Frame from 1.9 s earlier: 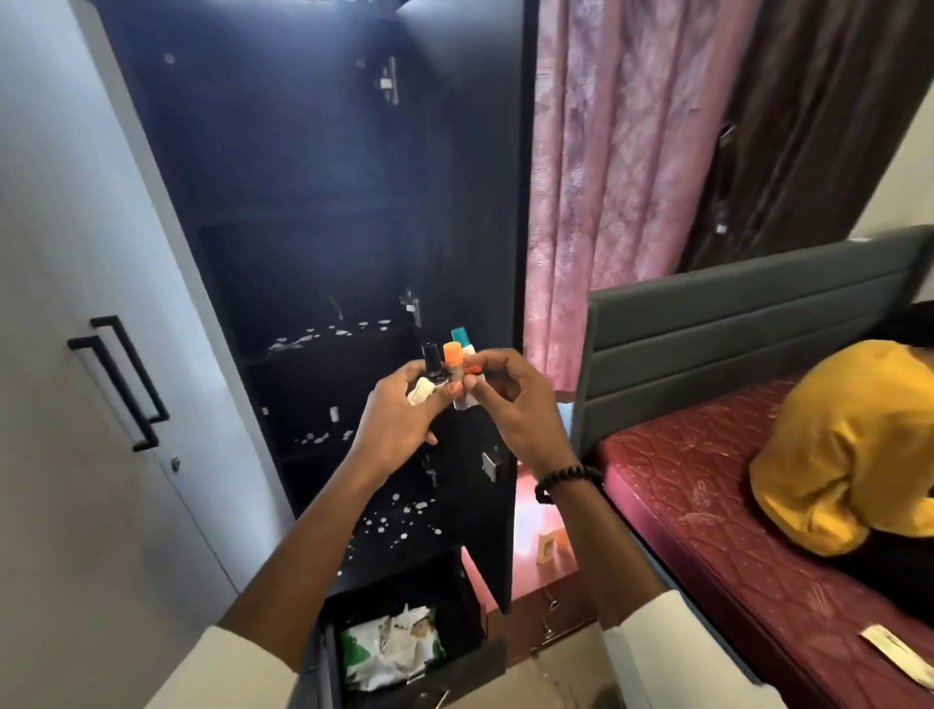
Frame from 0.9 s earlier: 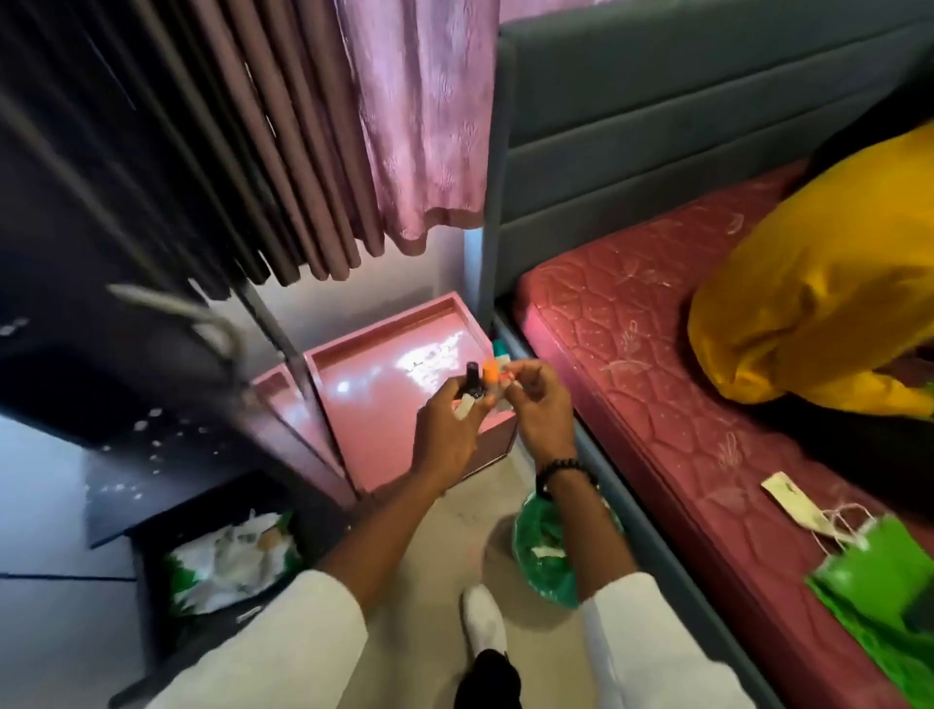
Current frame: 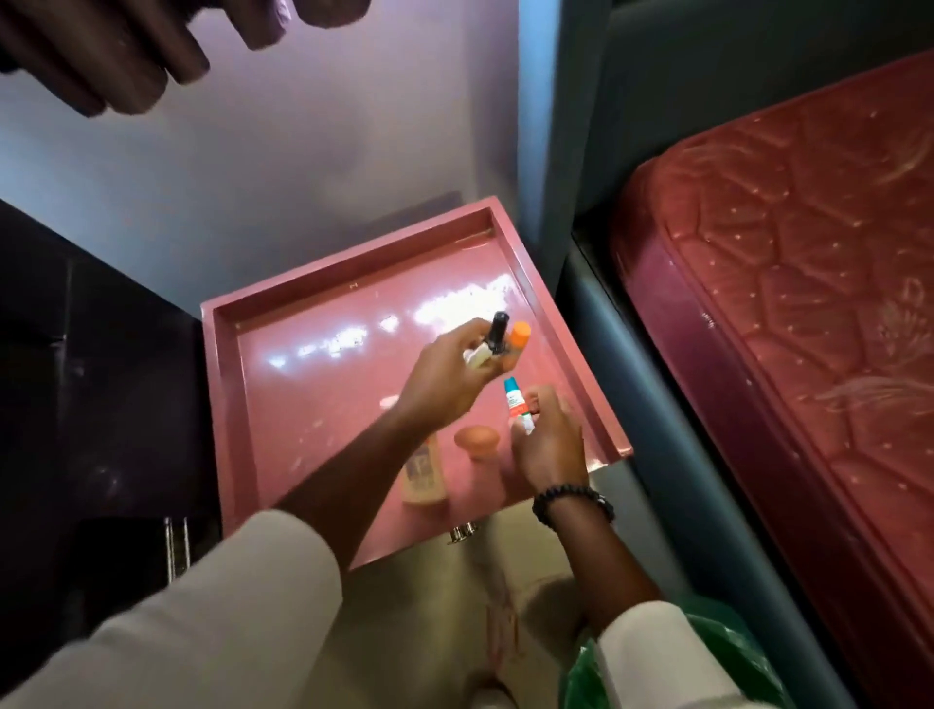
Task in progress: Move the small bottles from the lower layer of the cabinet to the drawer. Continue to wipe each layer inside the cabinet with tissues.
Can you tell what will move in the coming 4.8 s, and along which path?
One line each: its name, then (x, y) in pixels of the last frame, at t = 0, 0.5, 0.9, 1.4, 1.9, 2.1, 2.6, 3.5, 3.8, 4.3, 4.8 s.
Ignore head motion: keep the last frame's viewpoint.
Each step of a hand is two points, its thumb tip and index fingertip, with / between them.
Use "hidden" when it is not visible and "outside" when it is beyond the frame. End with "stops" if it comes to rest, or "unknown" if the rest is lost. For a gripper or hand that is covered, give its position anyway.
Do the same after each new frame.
black-capped nail polish bottle: (496, 333) (414, 383) (418, 435) (412, 452) stops
small orange-capped bottle: (517, 341) (432, 381) (437, 435) stops
pale pink cosmetic tube: (423, 468) (423, 468) (423, 468) (423, 468) (423, 468) (468, 665) (472, 618) (560, 382) (565, 384) (571, 389) hidden
crumpled white tissue: (477, 355) (406, 408) (405, 463) (403, 476) (426, 644) (442, 650) (444, 629) (483, 484) (491, 478) (481, 420) hidden
left hand: (518, 352)/(507, 339) (435, 396)/(431, 389) (435, 448)/(426, 431) (439, 470)/(418, 430) (455, 625)/(445, 614) (462, 644)/(456, 643) (462, 623)/(461, 626) (507, 473)/(507, 473) (517, 467)/(523, 472) (503, 409)/(518, 410) unknown
right hand: (522, 424)/(522, 402) (397, 592)/(424, 523) (457, 553)/(448, 521) (456, 551)/(455, 522) (478, 627)/(487, 611) (481, 634)/(494, 606) (475, 618)/(492, 598) (557, 390)/(582, 374) (563, 387)/(587, 355) (550, 390)/(591, 331) unknown

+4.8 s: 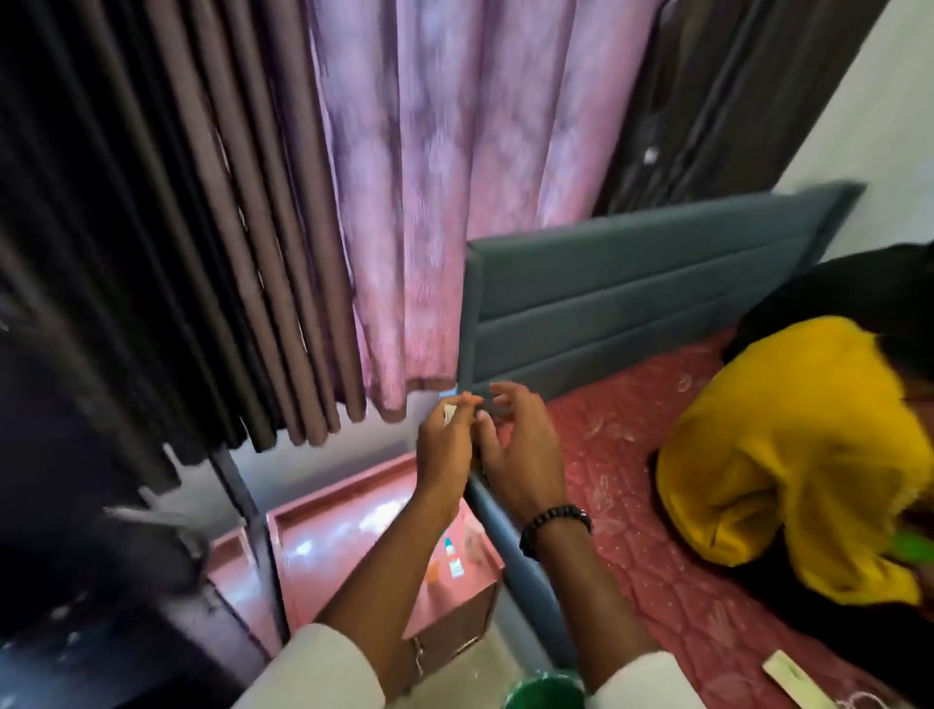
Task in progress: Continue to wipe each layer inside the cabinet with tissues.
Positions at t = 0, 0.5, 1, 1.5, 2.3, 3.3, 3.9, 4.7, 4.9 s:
crumpled white tissue: (448, 414) hidden hidden outside outside outside outside outside outside

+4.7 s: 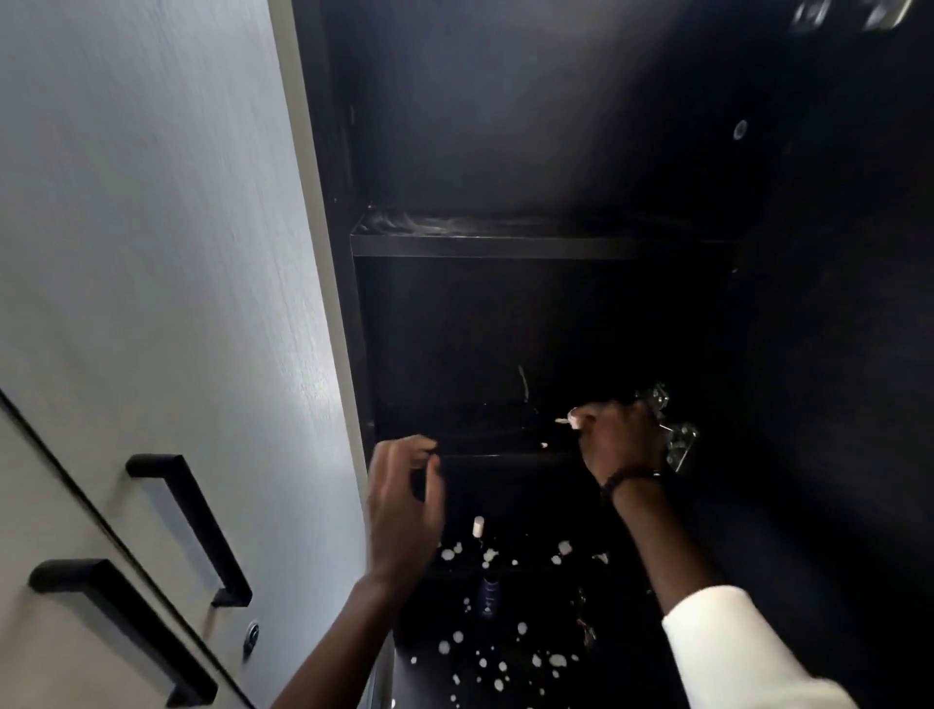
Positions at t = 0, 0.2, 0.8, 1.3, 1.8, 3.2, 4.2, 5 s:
crumpled white tissue: (574, 421) (501, 437) (516, 407) (522, 369) (460, 405) (598, 432) (554, 437) (455, 422)
left hand: (433, 460)/(432, 448) (460, 421)/(467, 408) (461, 425)/(472, 409) (467, 415)/(480, 401) (459, 412)/(469, 400) (508, 422)/(517, 409) (458, 401)/(461, 393) (440, 388)/(448, 391)
right hand: (591, 422)/(575, 414) (514, 436)/(496, 430) (535, 406)/(522, 406) (535, 377)/(525, 373) (473, 404)/(462, 401) (619, 438)/(601, 428) (571, 460)/(549, 434) (469, 421)/(458, 417)

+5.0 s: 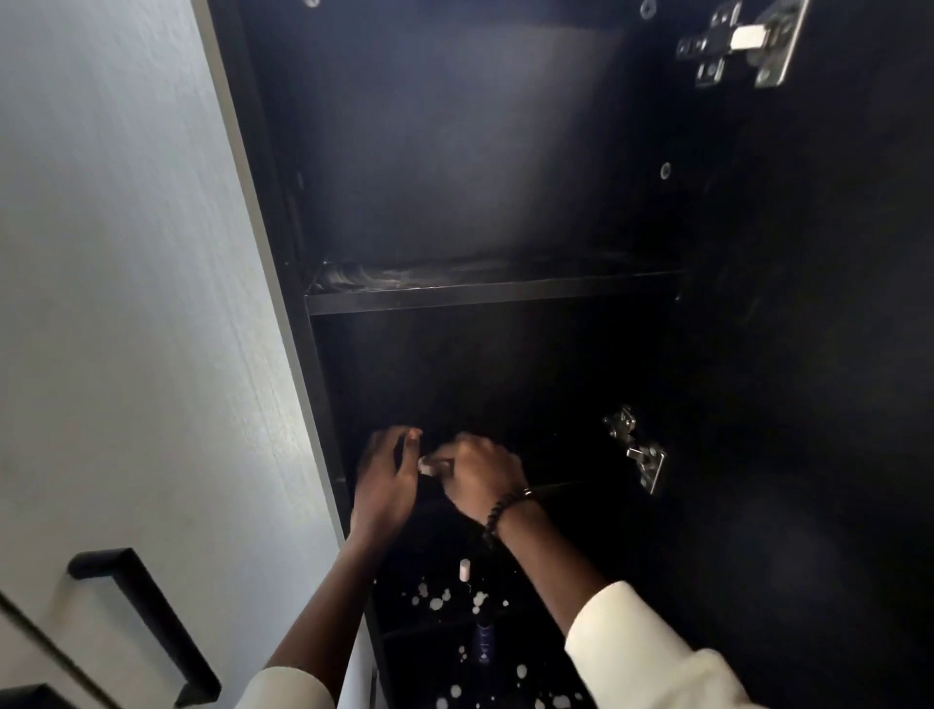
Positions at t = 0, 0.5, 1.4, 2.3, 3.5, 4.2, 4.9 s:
crumpled white tissue: (429, 466) (494, 441) (446, 471) (369, 470) (515, 471) (454, 482) (403, 221)
left hand: (411, 433)/(420, 435) (414, 433)/(423, 434) (346, 471)/(353, 502) (346, 475)/(339, 510) (357, 497)/(360, 533) (395, 463)/(395, 500) (380, 347)/(388, 354)
right hand: (443, 464)/(431, 461) (510, 442)/(498, 438) (461, 447)/(452, 448) (379, 463)/(367, 451) (528, 478)/(522, 471) (475, 473)/(468, 474) (415, 217)/(402, 224)

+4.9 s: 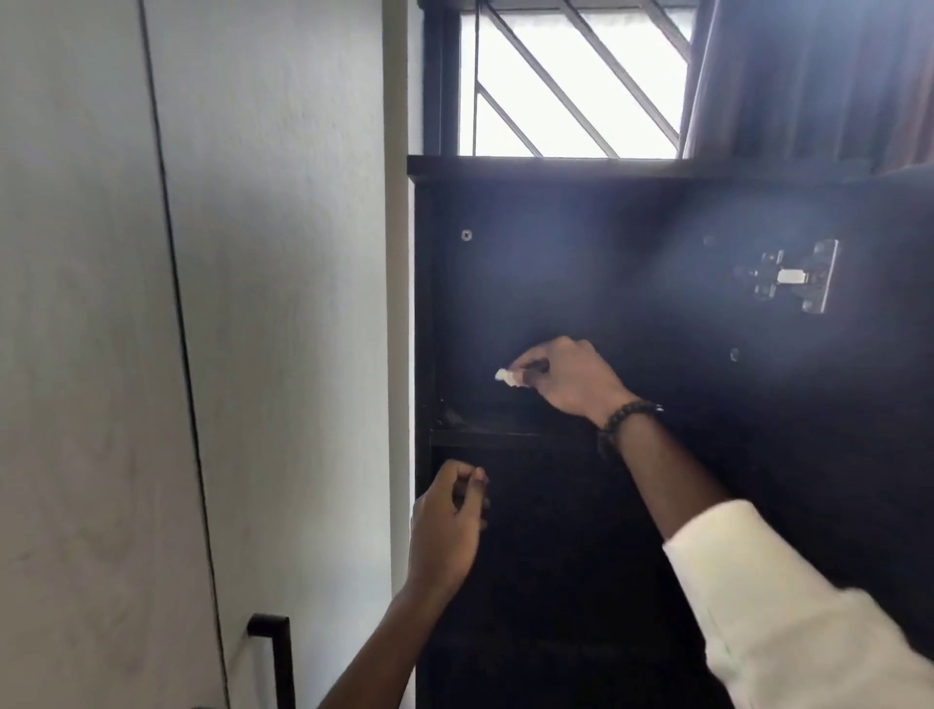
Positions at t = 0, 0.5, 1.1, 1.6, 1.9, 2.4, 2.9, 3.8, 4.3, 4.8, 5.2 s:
crumpled white tissue: (509, 377) (460, 408) (474, 428) (532, 408) (557, 410) (602, 414) (488, 426) (709, 419) (696, 439) (674, 428) (541, 434)
left hand: (480, 477)/(486, 484) (475, 475)/(481, 479) (497, 460)/(502, 454) (518, 472)/(526, 463) (535, 484)/(541, 479) (521, 498)/(529, 490) (515, 499)/(512, 493) (558, 480)/(564, 472) (509, 555)/(514, 549) (512, 588)/(518, 579) (534, 564)/(547, 555)
right hand: (519, 375)/(508, 380) (464, 399)/(453, 400) (479, 423)/(473, 419) (547, 402)/(534, 398) (692, 401)/(692, 392) (614, 415)/(624, 409) (513, 426)/(491, 419) (711, 437)/(709, 439) (715, 442)/(709, 435) (684, 424)/(680, 421) (567, 432)/(545, 421)

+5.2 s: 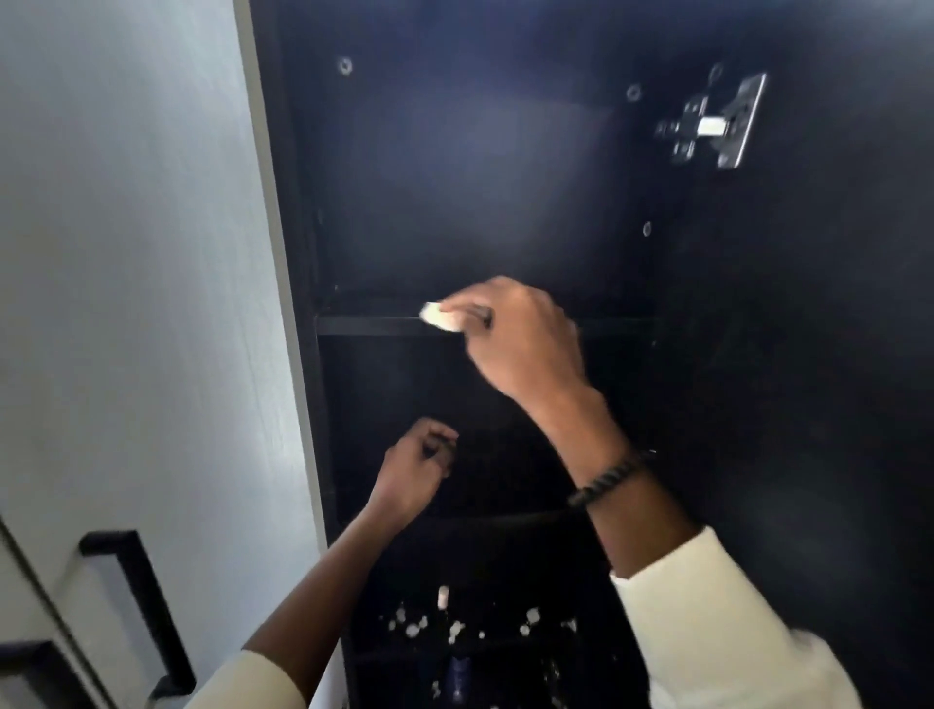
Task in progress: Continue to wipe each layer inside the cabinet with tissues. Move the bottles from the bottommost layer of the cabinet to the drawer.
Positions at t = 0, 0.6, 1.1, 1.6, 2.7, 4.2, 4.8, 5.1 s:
crumpled white tissue: (441, 316) (467, 486) (450, 487) (414, 599) outside outside outside outside
small bottle with pale pink cap: (444, 598) (444, 598) (444, 598) hidden (434, 698) outside outside outside
dark blue bottle: (460, 678) (460, 678) (460, 678) (460, 678) hidden outside outside outside
left hand: (444, 452)/(456, 442) (413, 494)/(424, 485) (437, 555)/(445, 546) (427, 584)/(446, 588) outside/(428, 698) outside outside outside
right hand: (469, 311)/(446, 301) (481, 488)/(478, 484) (457, 493)/(458, 482) (429, 613)/(432, 603) outside/(427, 683) outside outside outside

